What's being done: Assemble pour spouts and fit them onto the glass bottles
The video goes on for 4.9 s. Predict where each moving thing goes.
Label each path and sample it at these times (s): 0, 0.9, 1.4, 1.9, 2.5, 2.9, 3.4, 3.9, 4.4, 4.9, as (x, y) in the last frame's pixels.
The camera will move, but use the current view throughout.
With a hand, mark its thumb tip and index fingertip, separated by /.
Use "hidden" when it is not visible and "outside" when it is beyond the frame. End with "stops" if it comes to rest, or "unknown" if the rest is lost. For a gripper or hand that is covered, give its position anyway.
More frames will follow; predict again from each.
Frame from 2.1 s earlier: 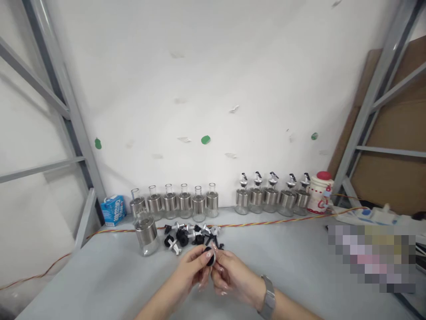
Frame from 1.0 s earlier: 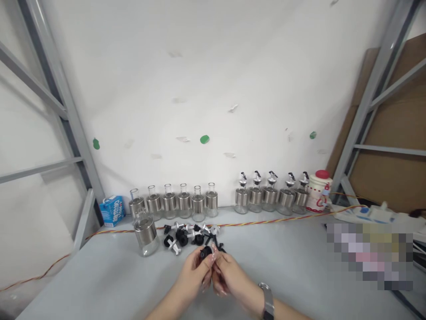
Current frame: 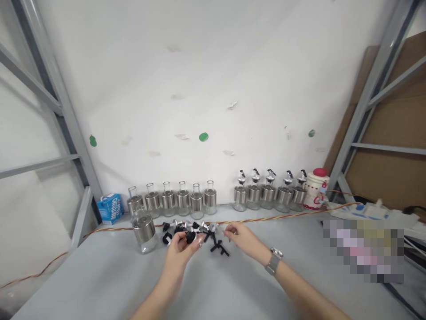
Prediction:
chrome pour spout with black stopper: (191, 237) (196, 241) (192, 244) (194, 244) (203, 254) (202, 254) (202, 255) (202, 261) (202, 263) (192, 257)
small black spout piece: (226, 252) (221, 244) (222, 244) (220, 239) (213, 248) (213, 252) (214, 253) (215, 262) (214, 265) hidden
left hand: (200, 239)/(195, 235) (199, 234)/(200, 232) (192, 233)/(194, 236) (197, 234)/(194, 234) (209, 254)/(205, 239) (208, 255)/(206, 238) (206, 263)/(208, 240) (212, 267)/(212, 247) (213, 270)/(214, 251) (210, 255)/(195, 260)
right hand: (222, 232)/(225, 236) (221, 248)/(224, 243) (225, 246)/(222, 242) (220, 237)/(223, 238) (215, 246)/(216, 251) (216, 251)/(216, 256) (216, 253)/(216, 258) (217, 263)/(218, 266) (214, 264)/(216, 269) (220, 231)/(224, 240)

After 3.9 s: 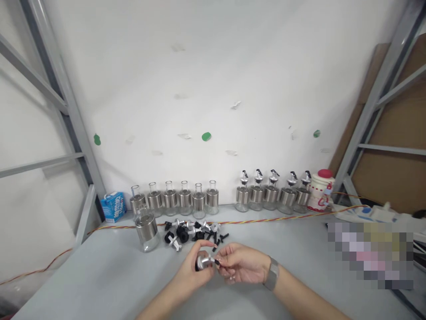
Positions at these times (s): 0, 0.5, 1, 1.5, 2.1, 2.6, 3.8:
chrome pour spout with black stopper: (204, 260) (203, 262) (194, 256) (190, 252) (195, 250) (202, 258) (211, 271)
black spout lever: (225, 236) (225, 236) (225, 237) (225, 237) (223, 236) (214, 250) (218, 267)
left hand: (214, 267)/(214, 247) (215, 270)/(215, 251) (212, 255)/(197, 259) (207, 246)/(196, 254) (210, 248)/(202, 250) (214, 260)/(207, 258) (218, 271)/(218, 271)
right hand: (219, 263)/(220, 266) (216, 264)/(218, 269) (222, 231)/(226, 240) (228, 241)/(224, 239) (223, 234)/(220, 224) (214, 242)/(213, 249) (217, 263)/(208, 247)

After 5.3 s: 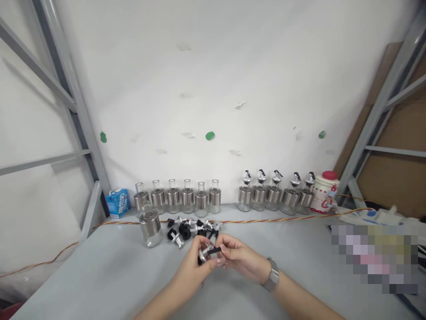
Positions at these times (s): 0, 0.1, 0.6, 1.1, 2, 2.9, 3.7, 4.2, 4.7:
chrome pour spout with black stopper: (204, 255) (205, 258) (205, 260) (206, 262) (211, 251) (210, 251) (194, 250) (192, 249) (189, 252)
black spout lever: (214, 251) (213, 251) (215, 255) (215, 257) (213, 253) (212, 254) (197, 246) (196, 247) hidden
left hand: (219, 259)/(211, 248) (219, 260)/(212, 250) (218, 259)/(212, 244) (218, 261)/(213, 245) (208, 245)/(210, 243) (209, 246)/(208, 240) (211, 244)/(199, 242) (201, 233)/(199, 243) (198, 231)/(198, 236)
right hand: (223, 247)/(223, 250) (222, 248)/(223, 251) (223, 251)/(223, 254) (222, 251)/(223, 255) (217, 245)/(221, 252) (218, 247)/(221, 246) (217, 237)/(215, 249) stops

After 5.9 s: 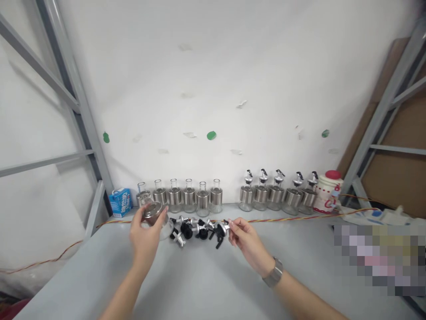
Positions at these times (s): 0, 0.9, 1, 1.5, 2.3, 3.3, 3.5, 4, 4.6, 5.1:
chrome pour spout with black stopper: (224, 228) (217, 229) (217, 228) (217, 231) (218, 233) (217, 230) (216, 231) (208, 247) (205, 241) (240, 181)
black spout lever: (226, 221) (217, 218) (217, 218) (214, 223) (219, 223) (217, 220) (216, 222) (207, 238) (204, 233) (239, 173)
glass bottle with steel sleeve: (155, 219) (217, 262) (216, 262) (216, 263) (217, 261) (216, 260) (216, 262) (208, 275) (206, 272) (237, 198)
left hand: (165, 212)/(153, 205) (227, 268)/(219, 241) (227, 268)/(219, 241) (228, 270)/(221, 242) (221, 269)/(218, 233) (208, 247)/(211, 223) (209, 245)/(209, 221) (212, 250)/(216, 237) (205, 251)/(204, 227) (198, 235)/(197, 220)
right hand: (231, 222)/(233, 229) (221, 215)/(222, 220) (220, 216)/(221, 222) (222, 221)/(222, 230) (223, 229)/(217, 216) (228, 237)/(218, 222) (227, 227)/(210, 223) (218, 256)/(205, 236) (206, 289)/(202, 243) (230, 198)/(241, 190)

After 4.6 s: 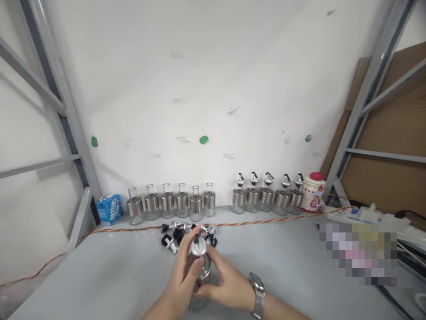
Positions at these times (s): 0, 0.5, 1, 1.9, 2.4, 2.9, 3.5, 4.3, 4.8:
chrome pour spout with black stopper: (198, 246) (232, 185) (230, 185) stops
black spout lever: (197, 238) (231, 176) (229, 179) stops
glass bottle with steel sleeve: (199, 278) (230, 202) (228, 203) stops
glass bottle with steel sleeve: (210, 201) (210, 201) (210, 201) (210, 200) (186, 238) (139, 230) (144, 232) stops
chrome pour spout: hidden hidden hidden hidden hidden (212, 233) (221, 231) (205, 242) (205, 247)
black ribbed stopper: hidden hidden hidden hidden hidden (180, 240) (182, 239) (181, 233) (196, 240)
left hand: (198, 257)/(197, 233) (191, 240)/(190, 225) (201, 244)/(197, 229) (201, 244)/(197, 231) (196, 243)/(185, 225) (154, 225)/(137, 222) (185, 239)/(185, 232) (182, 235)/(183, 229) (200, 242)/(198, 240)
right hand: (199, 297)/(195, 248) (223, 202)/(233, 193) (226, 204)/(236, 196) (208, 202)/(218, 189) (198, 245)/(198, 221) (219, 235)/(208, 228) (221, 233)/(222, 230) (208, 238)/(208, 252) (209, 238)/(207, 232)

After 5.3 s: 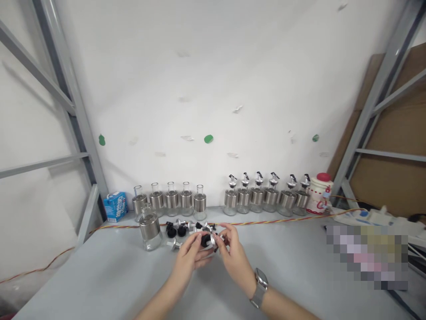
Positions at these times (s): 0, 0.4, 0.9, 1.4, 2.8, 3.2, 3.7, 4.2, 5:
left hand: (202, 235)/(207, 233) (207, 242)/(209, 234) (202, 244)/(203, 228) (205, 249)/(205, 229) (205, 245)/(200, 223) (205, 248)/(212, 236) (204, 247)/(210, 234) (205, 245)/(206, 228) (205, 244)/(207, 232)
right hand: (220, 236)/(220, 226) (214, 246)/(211, 238) (213, 248)/(211, 233) (209, 252)/(209, 258) (213, 251)/(207, 247) (209, 256)/(207, 261) (205, 259)/(202, 260) (208, 255)/(207, 261) (208, 259)/(206, 257)

